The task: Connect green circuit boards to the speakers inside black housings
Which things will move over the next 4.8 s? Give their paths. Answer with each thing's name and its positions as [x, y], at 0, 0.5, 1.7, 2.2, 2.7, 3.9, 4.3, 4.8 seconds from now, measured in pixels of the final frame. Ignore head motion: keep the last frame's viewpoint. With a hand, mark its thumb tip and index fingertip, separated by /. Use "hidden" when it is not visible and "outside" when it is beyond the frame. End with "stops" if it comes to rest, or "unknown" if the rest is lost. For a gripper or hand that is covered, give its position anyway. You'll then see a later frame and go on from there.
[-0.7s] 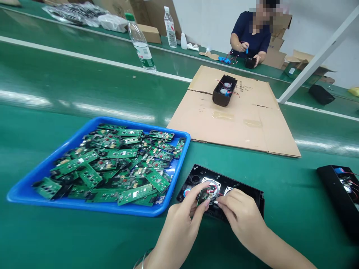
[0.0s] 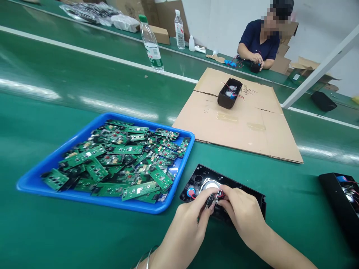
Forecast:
black speaker housing: [223, 194] [223, 194] [272, 199] [316, 214] outside [318, 199] stops
green circuit board: [213, 200] [214, 200] [324, 201] stops
black speaker housing: [230, 93] [230, 93] [230, 93] [231, 112] [234, 143] [237, 208] stops
green circuit board: hidden hidden hidden hidden hidden hidden [153, 167] [169, 199]
left hand: [209, 204]/[222, 193] [209, 205]/[222, 192] [225, 140]/[219, 137] unknown
right hand: [222, 197]/[217, 193] [220, 195]/[215, 195] [283, 228]/[298, 199] [316, 235]/[340, 224] [327, 220]/[335, 210] [226, 203]/[219, 196] [219, 196]/[212, 196] [209, 199]/[202, 207]

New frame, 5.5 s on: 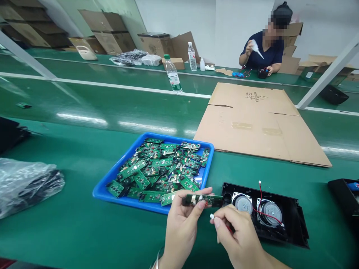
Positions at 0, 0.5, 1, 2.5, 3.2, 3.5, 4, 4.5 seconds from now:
green circuit board: [203, 200] [208, 208] [211, 211] hidden [246, 211] [247, 211] [245, 218] [244, 218]
left hand: [205, 198]/[192, 199] [210, 211]/[209, 205] [205, 220]/[209, 212] unknown
right hand: [219, 216]/[216, 233] [223, 212]/[220, 227] [224, 213]/[219, 229] [277, 212]/[271, 218] [258, 212]/[252, 216] [262, 217]/[253, 219] [255, 213]/[250, 210] [255, 210]/[250, 210]

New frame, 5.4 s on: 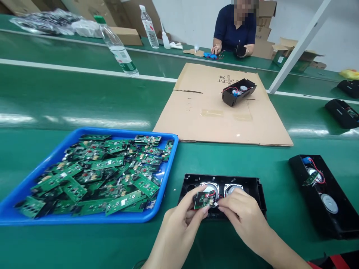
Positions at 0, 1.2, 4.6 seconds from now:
black speaker housing: [239, 92] [239, 92] [230, 195]
left hand: [206, 205]/[209, 188] [208, 208]/[213, 195] unknown
right hand: [220, 205]/[215, 211] [216, 207]/[215, 206] [193, 165]/[198, 161]

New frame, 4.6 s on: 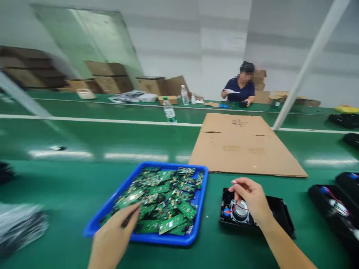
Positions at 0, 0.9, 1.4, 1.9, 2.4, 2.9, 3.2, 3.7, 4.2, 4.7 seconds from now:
black speaker housing: [257, 213] [253, 207] stops
green circuit board: hidden [142, 189] [213, 215] [214, 221] [215, 222] [216, 222] [219, 222] [232, 229] [241, 213] [245, 212]
right hand: [233, 184]/[231, 183] [231, 201]/[230, 208] [223, 210]/[220, 217] [223, 214]/[218, 219] [224, 218]/[220, 223] [223, 219]/[218, 224] [235, 213]/[228, 213] [241, 207]/[237, 208] [259, 208]/[255, 213] [254, 213]/[251, 221]

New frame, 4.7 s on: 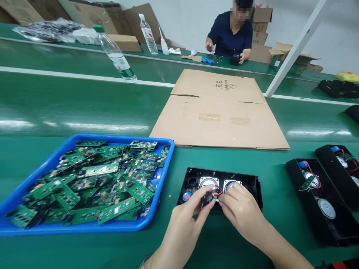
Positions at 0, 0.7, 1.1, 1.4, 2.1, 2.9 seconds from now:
green circuit board: [209, 199] [214, 201] [209, 193] [208, 186] [211, 197] [206, 193]
left hand: [211, 201]/[216, 189] [213, 201]/[224, 194] [211, 198]/[214, 185] [213, 192]/[210, 179] [207, 202]/[215, 189] [209, 195]/[211, 185]
right hand: [222, 198]/[218, 205] [219, 196]/[215, 195] [238, 193]/[229, 194] [231, 205]/[226, 210] [226, 191]/[223, 193] [219, 191]/[218, 202]

